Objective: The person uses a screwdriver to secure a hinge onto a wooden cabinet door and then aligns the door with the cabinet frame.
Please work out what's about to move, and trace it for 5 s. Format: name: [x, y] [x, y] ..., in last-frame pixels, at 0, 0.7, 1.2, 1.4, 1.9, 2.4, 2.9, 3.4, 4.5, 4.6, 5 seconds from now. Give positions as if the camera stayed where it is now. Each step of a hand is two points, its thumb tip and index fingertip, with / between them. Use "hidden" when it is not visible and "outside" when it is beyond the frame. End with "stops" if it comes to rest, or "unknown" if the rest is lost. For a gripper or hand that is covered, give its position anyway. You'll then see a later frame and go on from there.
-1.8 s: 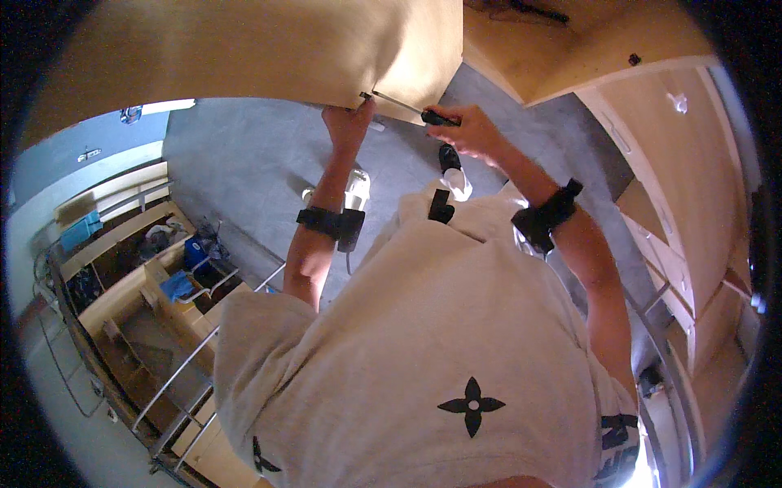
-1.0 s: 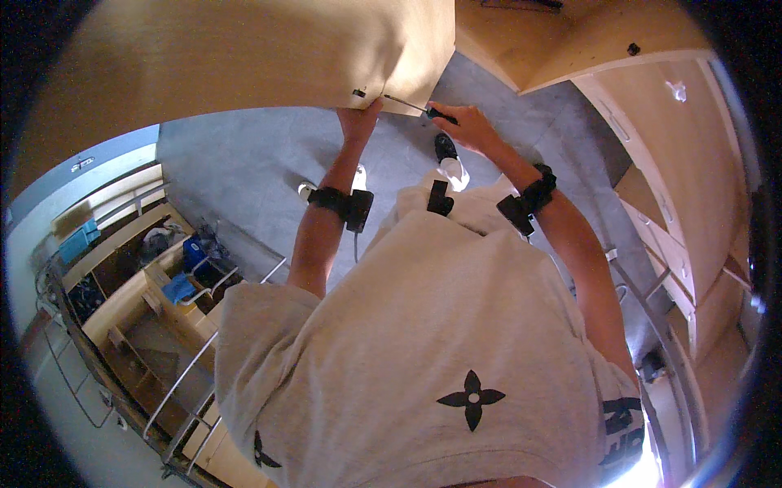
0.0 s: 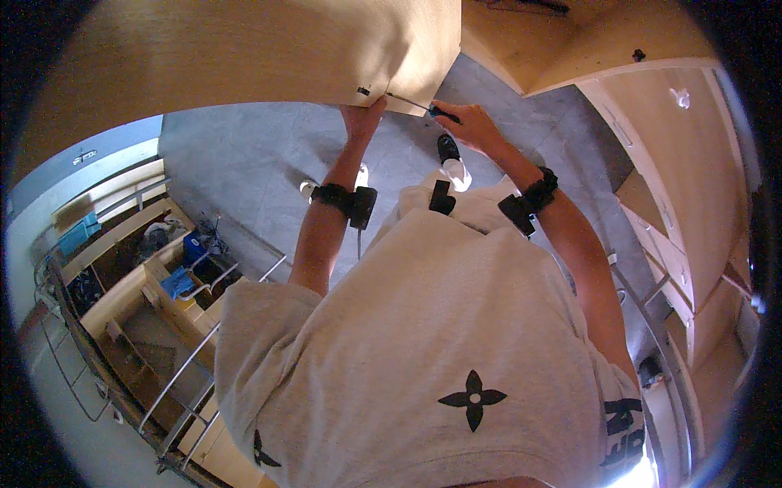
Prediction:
green-and-black screwdriver: [433, 110] [434, 110] [444, 111] [442, 111] [442, 109] [442, 112] [444, 103] [444, 111] [633, 162] [660, 173] [676, 170]
wooden cabinet door: [257, 55] [258, 49] [254, 48] [253, 47] [256, 38] [253, 37] [246, 31] [247, 36] outside outside outside
left hand: [385, 98]/[367, 86] [383, 96]/[369, 86] [394, 98]/[373, 82] [393, 98]/[375, 83] [388, 95]/[373, 82] [389, 94]/[375, 83] [388, 97]/[376, 85] [392, 99]/[371, 82] [411, 104]/[404, 99] [425, 106]/[419, 102] [564, 96]/[550, 68]
right hand: [437, 119]/[433, 102] [449, 115]/[449, 102] [474, 107]/[472, 105] [472, 105]/[471, 102] [468, 108]/[469, 107] [462, 116]/[460, 119] [457, 114]/[459, 96] [452, 123]/[448, 102] [622, 160]/[620, 166] [649, 168]/[646, 171] [663, 168]/[667, 172]

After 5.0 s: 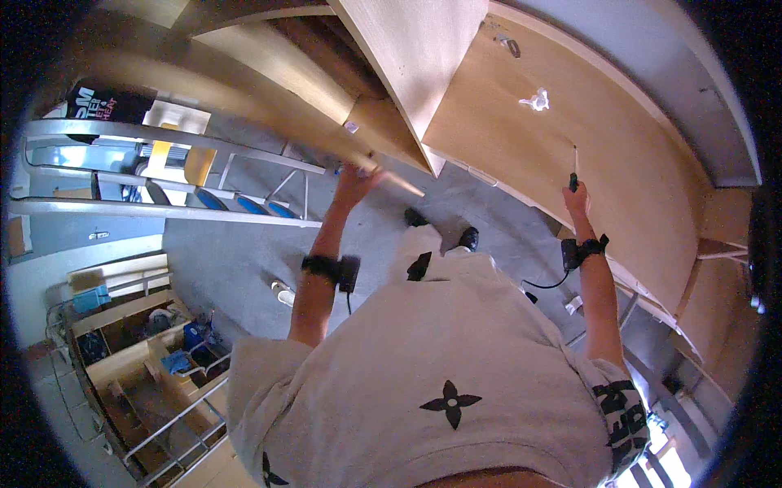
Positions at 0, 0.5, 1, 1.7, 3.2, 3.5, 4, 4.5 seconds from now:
green-and-black screwdriver: [573, 179] [575, 180] [574, 185] [571, 191] [573, 181] [572, 178] [419, 219] [387, 228]
wooden cabinet door: [257, 104] [259, 52] [274, 77] [257, 159] [312, 121] [294, 140] [219, 195] [226, 187]
left hand: [381, 173]/[367, 156] [401, 134]/[387, 125] [396, 145]/[387, 135] [386, 155]/[373, 143] [396, 138]/[365, 132] [387, 155]/[368, 146] [296, 215]/[291, 212] [291, 215]/[287, 213]
right hand: [562, 186]/[572, 187] [566, 186]/[582, 188] [565, 121]/[572, 115] [527, 58]/[526, 61] [572, 164]/[584, 175] [563, 170]/[570, 179] [416, 216]/[423, 222] [393, 207]/[395, 216]

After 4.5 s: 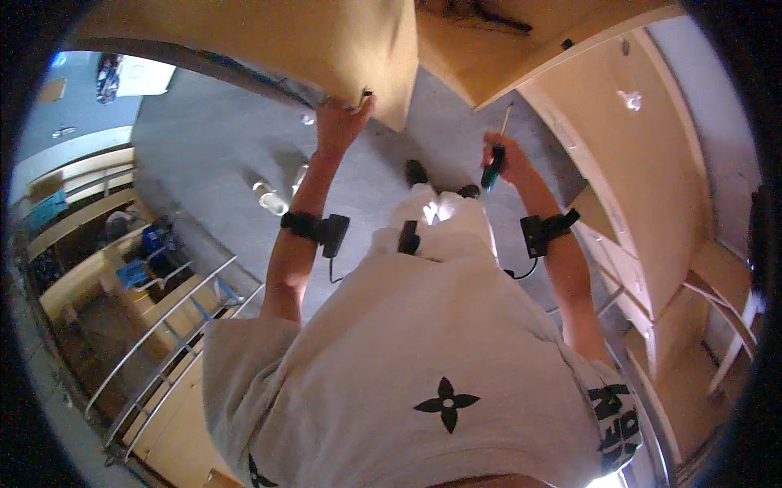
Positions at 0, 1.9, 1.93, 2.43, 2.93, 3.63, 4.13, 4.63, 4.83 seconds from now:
green-and-black screwdriver: [497, 155] [449, 114] [446, 112] [464, 126] [423, 107] [431, 113] [476, 129] [460, 121] [427, 114]
wooden cabinet door: [281, 39] outside outside outside outside outside outside outside outside
left hand: [367, 99]/[359, 95] [340, 51]/[318, 5] [338, 50]/[317, 5] [302, 51]/[280, 2] [306, 57]/[283, 8] [293, 58]/[274, 5] [311, 55]/outside [303, 53]/outside [316, 53]/outside
right hand: [490, 131]/[488, 142] [472, 102]/[457, 111] [467, 98]/[452, 109] [479, 114]/[465, 123] [442, 95]/[429, 107] [451, 96]/[436, 110] [512, 129]/[494, 134] [482, 113]/[465, 124] [450, 107]/[433, 117]

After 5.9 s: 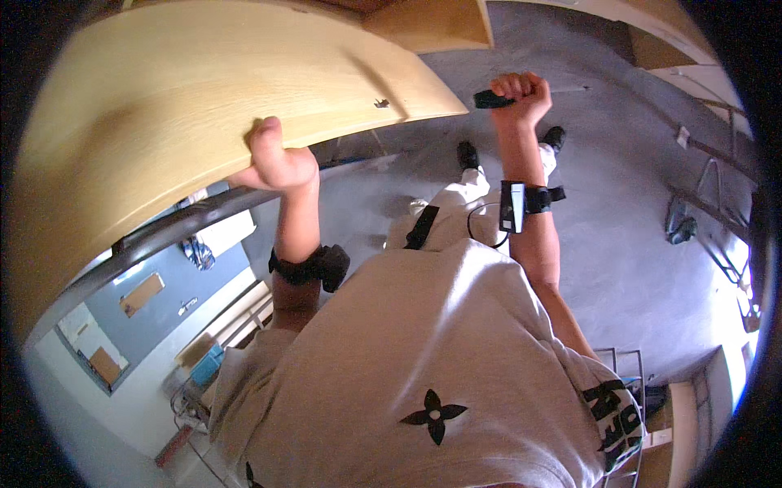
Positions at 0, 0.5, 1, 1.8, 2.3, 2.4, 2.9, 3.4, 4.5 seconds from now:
green-and-black screwdriver: [519, 95] [670, 104] [677, 82] [659, 66] [672, 97] [668, 80] [662, 69] outside outside
wooden cabinet door: [214, 110] outside hidden outside outside outside outside outside [227, 31]
left hand: [267, 125]/[214, 116] outside unknown
right hand: [531, 74]/[530, 92] [679, 88]/[676, 104] [682, 65]/[681, 82] [657, 41]/[662, 63] [673, 69]/[676, 90] [667, 56]/[671, 79] [654, 47]/[661, 68] outside outside

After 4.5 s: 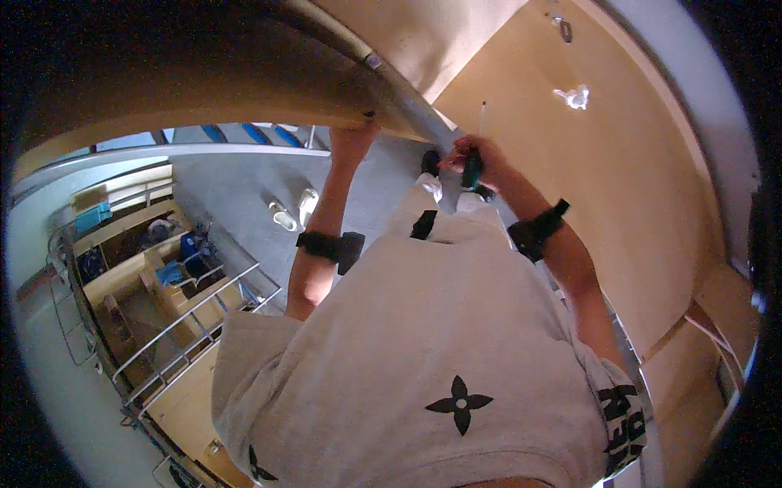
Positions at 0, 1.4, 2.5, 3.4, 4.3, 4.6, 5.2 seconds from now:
green-and-black screwdriver: [475, 151] [379, 152] [465, 154] [594, 173] [595, 163] stops
wooden cabinet door: [214, 79] [197, 126] [265, 54] [255, 34] [308, 105] stops
small metal latch plate: [556, 20] [556, 20] [556, 20] [556, 20] outside [536, 22] [526, 48]
left hand: [377, 120]/[366, 106] [335, 159]/[330, 145] [391, 118]/[350, 84] [396, 105]/[364, 78] [428, 196]/[423, 190] [431, 194]/[427, 188] [441, 195]/[435, 189]
right hand: [461, 139]/[459, 143] [400, 136]/[397, 142] [477, 139]/[473, 147] [580, 169]/[594, 173] [543, 3]/[548, 2] [535, 27]/[538, 24] [548, 8]/[550, 5]

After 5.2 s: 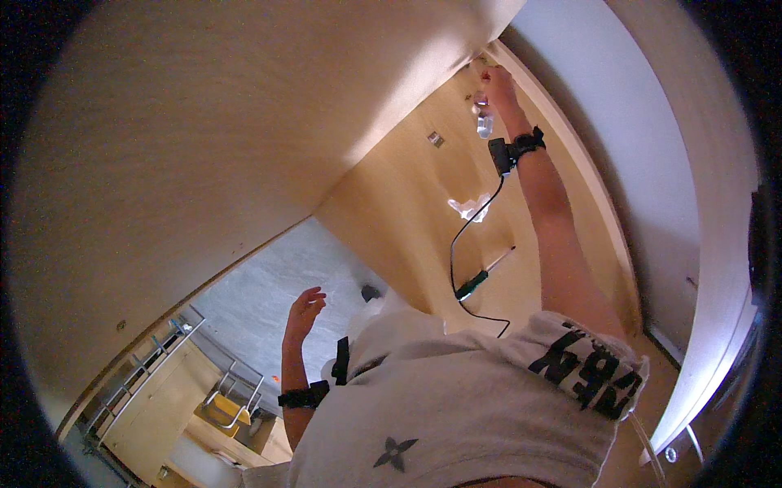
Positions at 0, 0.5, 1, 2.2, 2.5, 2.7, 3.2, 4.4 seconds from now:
small metal latch plate: [435, 139] [435, 139] [435, 139] [435, 139] [435, 139] [435, 139] [435, 139] [374, 231]
small metal screws: [485, 62] [484, 58] [469, 64] [482, 81] [479, 67] [465, 64] [440, 81] hidden
left hand: [322, 301]/[320, 288] [331, 305]/[329, 293] [334, 302]/[332, 290] [355, 278]/[356, 286] [349, 276]/[357, 273] [346, 274]/[355, 266] [338, 255]/[355, 256] [361, 240]/[369, 244]
right hand: [481, 79]/[485, 76] [475, 63]/[480, 57] [464, 62]/[469, 60] [473, 89]/[475, 84] [471, 73]/[476, 69] [458, 61]/[464, 60] [432, 95]/[435, 90] [368, 237]/[379, 224]

